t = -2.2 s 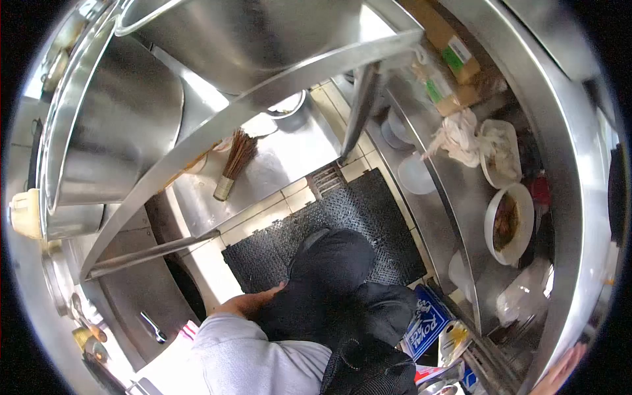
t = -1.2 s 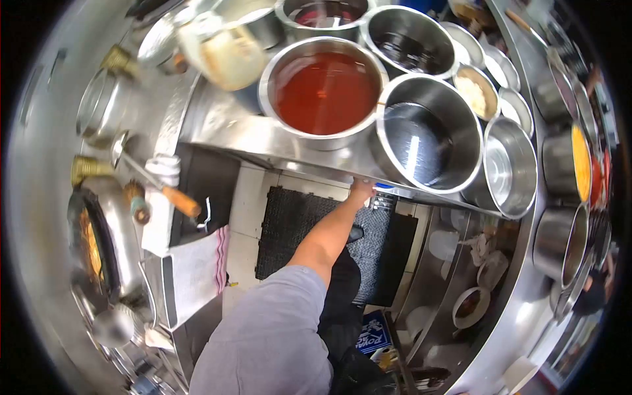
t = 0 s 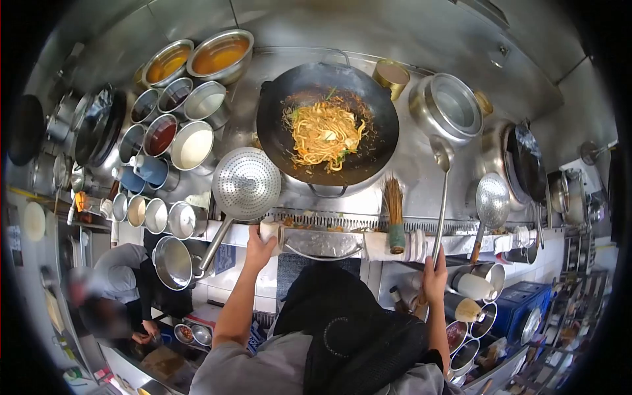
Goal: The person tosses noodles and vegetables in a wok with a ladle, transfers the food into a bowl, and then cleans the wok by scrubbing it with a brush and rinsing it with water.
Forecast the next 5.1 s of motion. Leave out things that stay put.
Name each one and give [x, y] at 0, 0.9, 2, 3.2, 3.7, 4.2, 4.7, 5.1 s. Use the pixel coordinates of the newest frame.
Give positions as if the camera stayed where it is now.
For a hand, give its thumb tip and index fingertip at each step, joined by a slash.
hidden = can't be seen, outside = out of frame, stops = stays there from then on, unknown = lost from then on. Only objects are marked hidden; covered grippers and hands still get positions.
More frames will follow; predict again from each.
black wok: [328, 123] [328, 124] [327, 132] [329, 157] [330, 164] [330, 129] stops
steel ladle with wooden handle: [442, 198] [382, 172] [392, 174] [365, 186] [390, 221] [376, 195] [355, 150] [411, 163]
small white cloth: [271, 233] [316, 188] [327, 203] [319, 252] [325, 232] [315, 193] stops
stir-fried noodles and vegetables: [325, 133] [333, 127] [324, 141] [328, 125] [329, 165] [323, 142] [323, 134] [329, 140]
left hand: [275, 234]/[261, 223] [322, 184]/[321, 177] [330, 195]/[329, 189] [325, 243]/[323, 231] [329, 218]/[330, 214] [319, 188]/[321, 182] [322, 183]/[320, 174] [324, 181]/[322, 175]
right hand: [428, 255]/[438, 241] [430, 205]/[421, 185] [437, 235]/[436, 213] [403, 241]/[402, 218] [451, 263]/[441, 237] [406, 267]/[411, 241] [384, 186]/[384, 166] [464, 203]/[456, 182]

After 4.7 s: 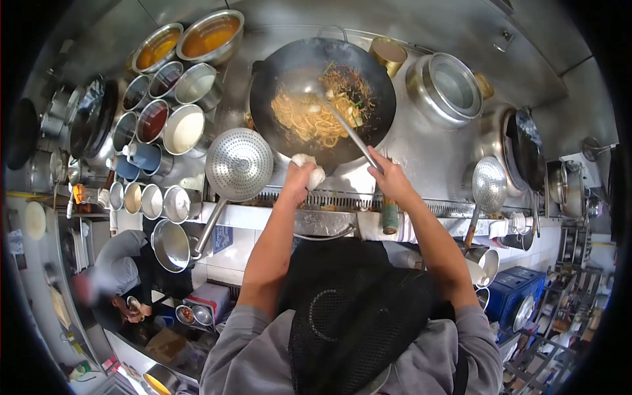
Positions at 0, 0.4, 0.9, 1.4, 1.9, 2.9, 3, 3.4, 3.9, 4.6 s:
black wok: [323, 103] [319, 103] [319, 102] [322, 116] [320, 147] [327, 151] [333, 131] [331, 126] [331, 136] [326, 107]
steel ladle with wooden handle: [348, 129] [401, 143] [377, 127] [390, 161] [385, 181] [395, 185] [381, 163] [380, 164] [379, 186] [398, 157]
small white cloth: [309, 169] [310, 170] [311, 170] [320, 186] [320, 238] [322, 234] [329, 201] [327, 200] [329, 195] [312, 173]
stir-fried noodles and vegetables: [316, 113] [317, 118] [312, 112] [318, 129] [311, 142] [314, 144] [323, 146] [322, 137] [329, 142] [320, 117]
left hand: [313, 163]/[312, 153] [316, 161]/[314, 155] [317, 160]/[316, 155] [326, 172]/[328, 167] [326, 213]/[324, 207] [328, 207]/[327, 198] [330, 187]/[331, 185] [330, 190]/[331, 186] [330, 185]/[334, 187] [316, 160]/[318, 156]
right hand: [377, 167]/[377, 146] [458, 188]/[449, 167] [404, 182]/[407, 160] [424, 222]/[426, 199] [422, 223]/[417, 198] [429, 219]/[424, 194] [419, 210]/[413, 186] [413, 218]/[413, 196] [429, 227]/[422, 205] [419, 218]/[422, 196]

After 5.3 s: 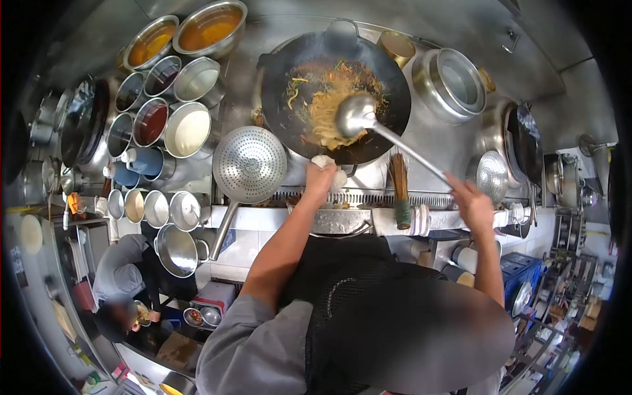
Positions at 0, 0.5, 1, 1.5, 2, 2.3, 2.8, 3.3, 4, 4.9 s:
black wok: [336, 99] [334, 99] [337, 118] [336, 138] [342, 132] [338, 144] [340, 130] [341, 150] [342, 104] [333, 101]
steel ladle with wooden handle: [405, 147] [390, 127] [406, 161] [383, 175] [384, 179] [372, 193] [378, 177] [393, 220] [403, 179] [435, 148]
small white cloth: [330, 171] [331, 174] [333, 192] [330, 237] [337, 195] [319, 234] [333, 207] [327, 232] [322, 174] [325, 173]
stir-fried noodles and vegetables: [333, 111] [328, 109] [332, 123] [339, 92] [340, 134] [340, 103] [340, 126] [340, 148] [333, 116] [333, 116]
left hand: [335, 165]/[335, 159] [338, 165]/[336, 158] [338, 182]/[338, 177] [335, 223]/[333, 214] [343, 192]/[343, 188] [326, 218]/[325, 210] [335, 197]/[336, 193] [330, 208]/[332, 204] [328, 162]/[328, 157] [333, 162]/[331, 157]
right hand: [456, 191]/[450, 172] [420, 176]/[421, 155] [443, 226]/[442, 206] [411, 222]/[411, 201] [425, 225]/[420, 201] [406, 241]/[407, 218] [409, 225]/[409, 199] [437, 261]/[434, 236] [413, 246]/[420, 225] [478, 200]/[470, 179]

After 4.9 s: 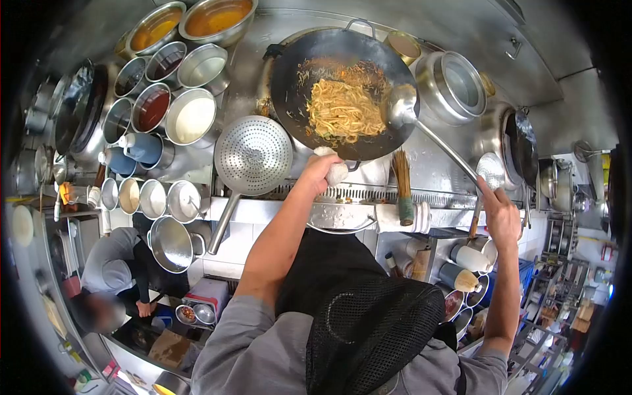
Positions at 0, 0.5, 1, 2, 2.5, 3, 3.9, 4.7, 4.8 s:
black wok: [344, 95] [348, 102] [354, 122] [346, 131] [348, 118] [363, 130] [367, 134] stops
steel ladle with wooden handle: [443, 145] [418, 149] [395, 173] [391, 182] [410, 220] [412, 222] [431, 241] [383, 227] [383, 233]
small white cloth: [332, 166] [338, 175] [339, 201] [326, 224] [321, 213] [327, 208] [329, 213] [316, 218] [314, 216]
stir-fried noodles and vegetables: [345, 109] [338, 112] [355, 120] [343, 101] [346, 108] [370, 144] [391, 154] [373, 141] [377, 144]
left hand: [340, 155]/[339, 151] [343, 156]/[343, 153] [342, 191]/[343, 188] [333, 211]/[332, 203] [325, 205]/[311, 185] [330, 199]/[324, 185] [336, 202]/[337, 196] [325, 213]/[329, 205] [323, 210]/[327, 204]
right hand: [483, 196]/[477, 176] [434, 202]/[438, 182] [425, 221]/[423, 201] [407, 252]/[414, 230] [431, 235]/[416, 237] [431, 237]/[421, 239] [436, 259]/[430, 255] [385, 254]/[376, 242] [383, 258]/[375, 244]

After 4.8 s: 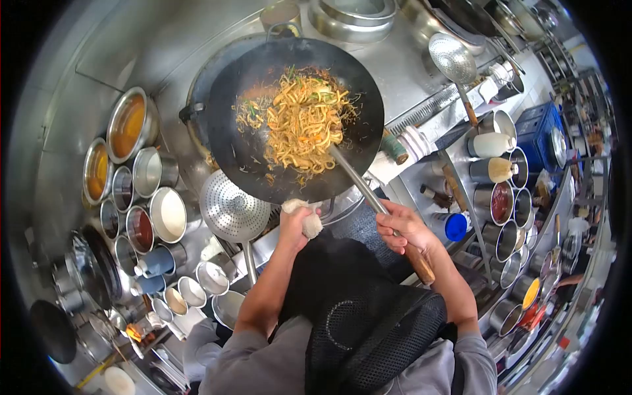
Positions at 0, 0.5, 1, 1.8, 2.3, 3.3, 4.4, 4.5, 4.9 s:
black wok: [295, 120] [433, 235] [507, 344] [489, 342] [484, 335] [481, 342] [477, 346] stops
steel ladle with wooden handle: [366, 192] [464, 360] outside outside outside outside [369, 381] [370, 382] [372, 391]
small white cloth: [305, 217] [344, 315] [391, 378] [423, 312] [419, 301] [428, 300] [447, 299] stops
stir-fried noodles and vegetables: [303, 120] [470, 291] [510, 392] [489, 369] [482, 360] [478, 352] [472, 349] stops
left hand: [309, 208]/[309, 199] [357, 313]/[357, 301] [402, 381]/[409, 369] [429, 321]/[435, 321] [425, 310]/[432, 309] [433, 309]/[438, 307] [450, 308]/[452, 306] stops
right hand: [381, 215]/[369, 206] [454, 374]/[450, 366] outside outside outside outside [350, 373]/[356, 385] [349, 373]/[355, 386] [347, 378]/[356, 394]

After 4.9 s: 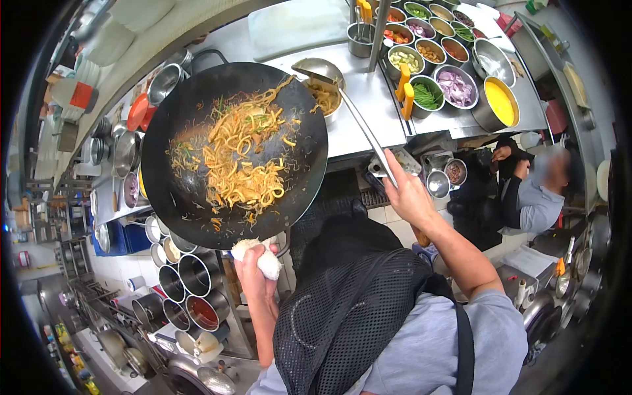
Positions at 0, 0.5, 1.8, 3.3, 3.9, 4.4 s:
black wok: [234, 155] [232, 155] [225, 156] [237, 148] [239, 147] [246, 149]
steel ladle with wooden handle: [371, 138] [358, 121] [347, 115] [386, 95] [393, 87] [348, 93]
small white cloth: [259, 257] [262, 258] [264, 249] [271, 246] [282, 243] [288, 253]
left hand: [257, 244]/[255, 238] [259, 245]/[255, 235] [260, 236]/[257, 228] [268, 232]/[262, 221] [277, 228]/[271, 220] [283, 237]/[278, 233]
right hand: [388, 179]/[391, 146] [388, 170]/[388, 134] [417, 134]/[385, 115] [445, 102]/[419, 90] [454, 100]/[430, 85] [399, 99]/[373, 88]

